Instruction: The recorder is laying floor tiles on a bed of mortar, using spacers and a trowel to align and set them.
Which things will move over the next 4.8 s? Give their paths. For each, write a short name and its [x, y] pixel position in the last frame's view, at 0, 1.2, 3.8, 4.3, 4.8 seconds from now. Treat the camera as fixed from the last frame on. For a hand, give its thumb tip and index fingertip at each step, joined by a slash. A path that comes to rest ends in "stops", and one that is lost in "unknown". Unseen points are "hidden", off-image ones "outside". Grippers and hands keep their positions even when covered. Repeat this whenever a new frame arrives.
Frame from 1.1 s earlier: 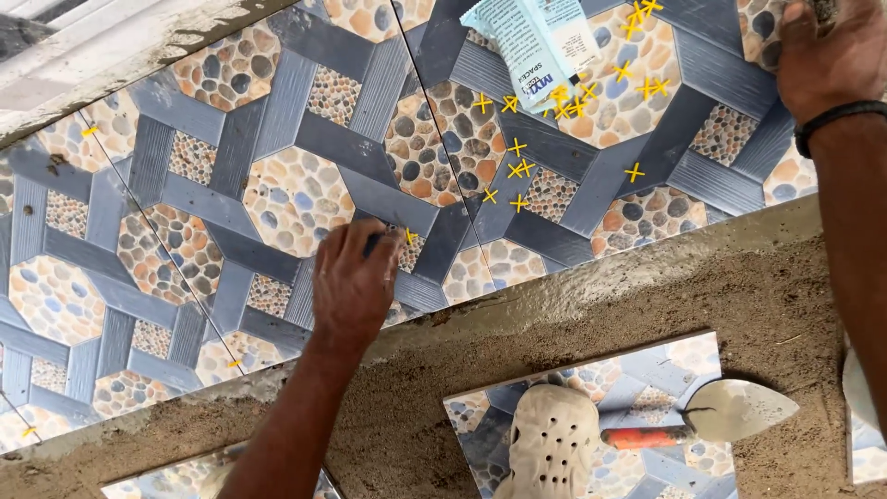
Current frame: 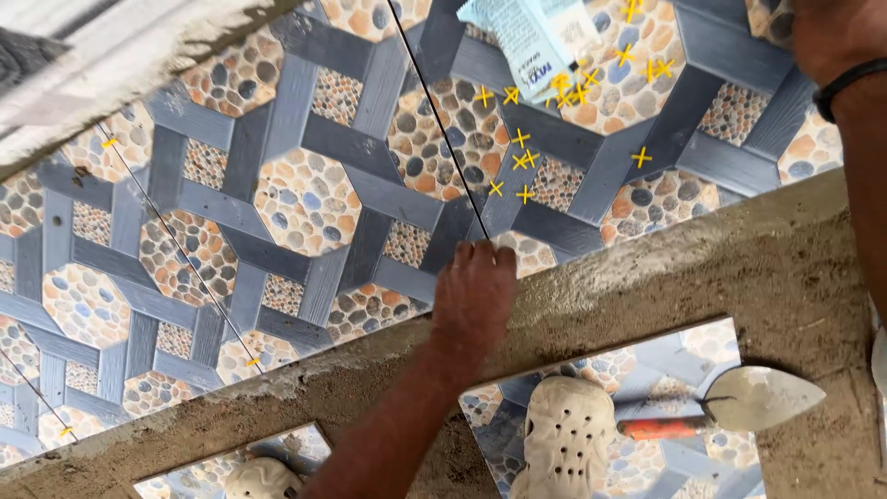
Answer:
blue pebble-pattern floor tile: hidden [597, 152] hidden [803, 172] [803, 172]
left hand: [500, 281]/[496, 260] [460, 243]/[415, 153] unknown

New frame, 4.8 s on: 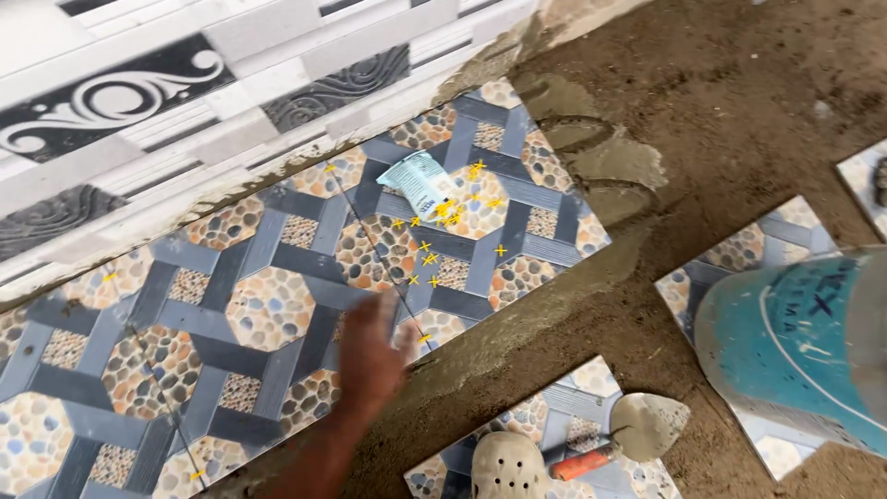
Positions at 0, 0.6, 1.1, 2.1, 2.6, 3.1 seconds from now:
light blue spacer packet: [419, 183] [419, 183] [409, 199] [488, 244] stops
small hammer with wooden handle: hidden [519, 331] [545, 351] [535, 286] [521, 173] [472, 152]
pile of yellow tile spacers: [446, 219] [446, 219] [464, 237] [441, 270] stops
left hand: [416, 327]/[390, 300] [501, 344]/[489, 320] [465, 242]/[407, 225] [442, 258]/[403, 217] [372, 300]/[326, 240] [370, 304]/[323, 249]

